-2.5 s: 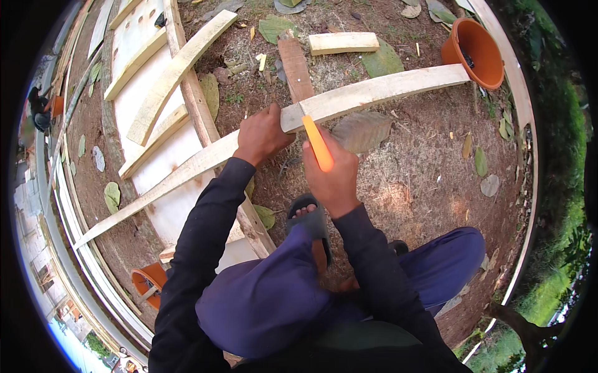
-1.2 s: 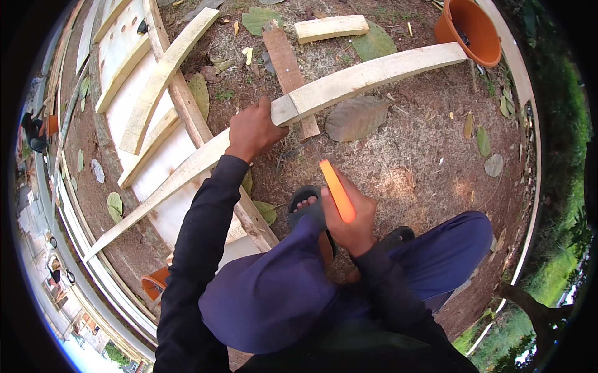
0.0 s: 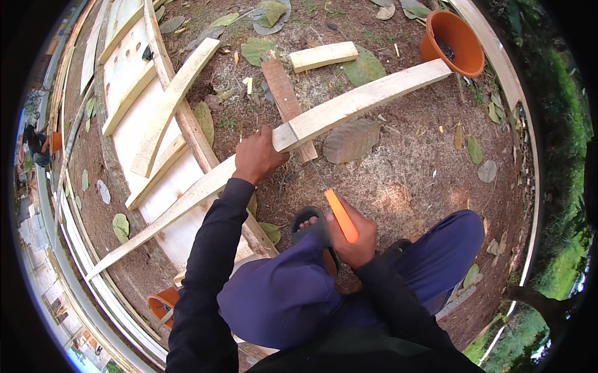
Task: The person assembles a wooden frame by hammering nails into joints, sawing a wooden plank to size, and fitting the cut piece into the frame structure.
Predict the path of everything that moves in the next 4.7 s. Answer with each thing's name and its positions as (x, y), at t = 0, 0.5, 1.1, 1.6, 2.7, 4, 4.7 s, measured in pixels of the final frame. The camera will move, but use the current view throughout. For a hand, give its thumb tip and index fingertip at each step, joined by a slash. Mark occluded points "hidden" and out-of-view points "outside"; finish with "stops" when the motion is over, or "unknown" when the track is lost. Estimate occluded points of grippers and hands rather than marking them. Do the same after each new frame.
hand saw with orange handle: (324, 183) (331, 198) (342, 225) (344, 225) (292, 115) (321, 193) (321, 190)
long pale wooden plank: (228, 169) (226, 171) (226, 168) (225, 170) (229, 164) (215, 162) (218, 161)
right hand: (328, 214)/(330, 190) (333, 222)/(337, 199) (345, 242)/(351, 217) (349, 248)/(350, 223) (304, 159)/(306, 140) (328, 235)/(334, 210) (325, 218)/(329, 194)

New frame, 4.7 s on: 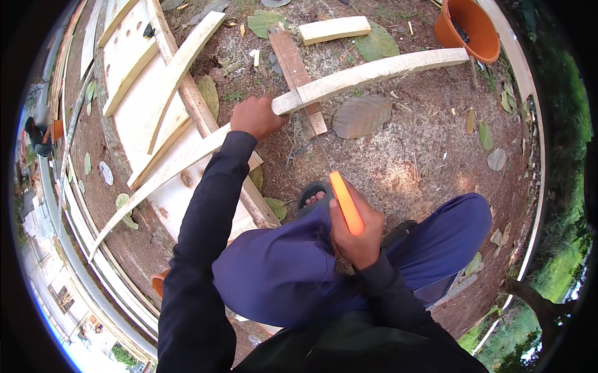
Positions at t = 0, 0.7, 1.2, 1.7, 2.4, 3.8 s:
hand saw with orange handle: (330, 165) (324, 163) (341, 197) (341, 193) (315, 132) (349, 209)
right hand: (334, 194)/(337, 170) (329, 193)/(334, 168) (343, 220)/(348, 194) (346, 207)/(349, 181) (322, 164)/(328, 139) (343, 214)/(347, 190)

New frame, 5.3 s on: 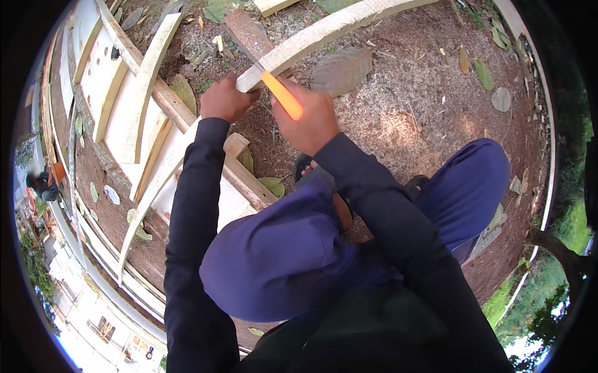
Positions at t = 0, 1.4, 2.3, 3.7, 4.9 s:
hand saw with orange handle: (262, 72) (332, 158) (307, 158) (276, 137) (309, 187)
long pale wooden plank: (192, 133) (188, 133) (175, 147) (177, 138) (176, 144)
left hand: (257, 87)/(232, 82) (251, 93)/(228, 87) (237, 99)/(220, 94) stops
right hand: (293, 117)/(291, 94) (338, 181)/(337, 150) (328, 201)/(331, 172) (287, 169)/(285, 143) (316, 207)/(313, 179)

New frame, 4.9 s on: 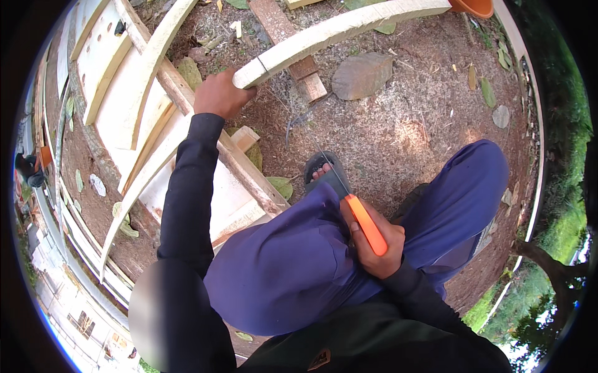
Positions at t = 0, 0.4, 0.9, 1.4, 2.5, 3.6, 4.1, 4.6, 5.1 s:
hand saw with orange handle: (340, 183) (345, 177) (328, 152) (293, 91) (330, 152) (271, 57) (273, 66) (310, 119) (347, 163)
right hand: (346, 204)/(346, 175) (342, 195)/(343, 167) (322, 155)/(320, 131) (309, 132)/(309, 104) (327, 168)/(327, 142) (290, 94)/(289, 78) (294, 104)/(293, 86) (319, 147)/(317, 122) (348, 184)/(347, 157)

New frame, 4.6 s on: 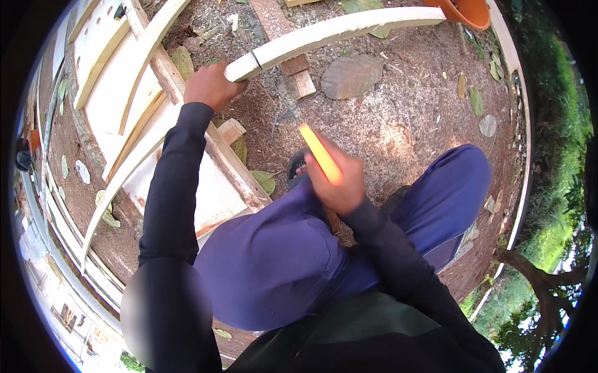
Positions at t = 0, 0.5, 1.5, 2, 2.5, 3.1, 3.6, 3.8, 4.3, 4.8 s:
hand saw with orange handle: (298, 119) (332, 166) (277, 74) (316, 135) (315, 156) (397, 181) (404, 114) (388, 91) (373, 63) hidden
long pale wooden plank: (172, 118) (170, 116) (172, 115) (177, 112) (159, 104) (145, 104) stops
short pale wooden plank piece: hidden hidden hidden hidden (339, 20) (339, 20) (341, 18) (351, 20) (343, 67) (201, 33)
left hand: (248, 83)/(229, 74) (244, 82)/(225, 73) (248, 84)/(228, 73) (245, 75)/(226, 66) (230, 67)/(214, 57) (209, 51)/(183, 32) (270, 34)/(248, 5) (276, 32)/(265, 20) (280, 98)/(268, 103) (283, 170)/(289, 148)
right hand: (305, 149)/(305, 123) (332, 186)/(332, 160) (293, 124)/(295, 99) (328, 178)/(330, 152) (320, 185)/(325, 155) (408, 217)/(415, 192) (447, 172)/(439, 144) (444, 126)/(439, 103) (372, 39)/(351, 50) (185, 89)/(176, 62)

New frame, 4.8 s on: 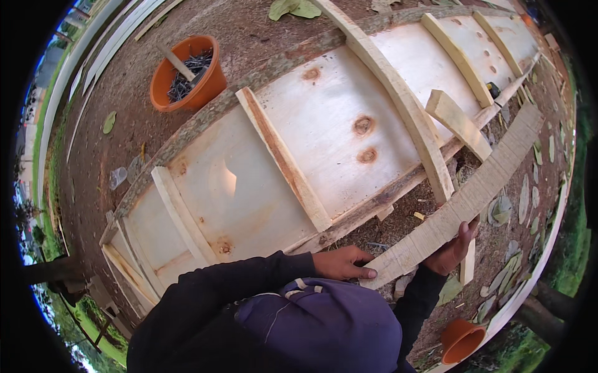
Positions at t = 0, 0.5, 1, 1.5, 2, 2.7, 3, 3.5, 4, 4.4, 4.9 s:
short pale wooden plank piece: (472, 198) (262, 144) (200, 213) (185, 237) (162, 263) (168, 260) (161, 252) (164, 240) (138, 252) stops
left hand: (377, 280)/(379, 270) (165, 275)/(158, 277) (178, 290)/(170, 302) (168, 286)/(162, 300) (170, 300)/(165, 301) (184, 311)/(172, 311) (178, 309)/(163, 312) (176, 295)/(158, 290) (164, 288)/(155, 284) (163, 284)/(156, 282) (164, 284)/(156, 281)
right hand: (466, 230)/(473, 202) (290, 207)/(289, 167) (213, 232)/(207, 204) (207, 243)/(194, 219) (187, 264)/(168, 247) (171, 254)/(159, 256) (167, 250)/(157, 252) (176, 249)/(167, 251) (127, 252)/(118, 230) (140, 213)/(136, 194) (130, 190)/(123, 171)

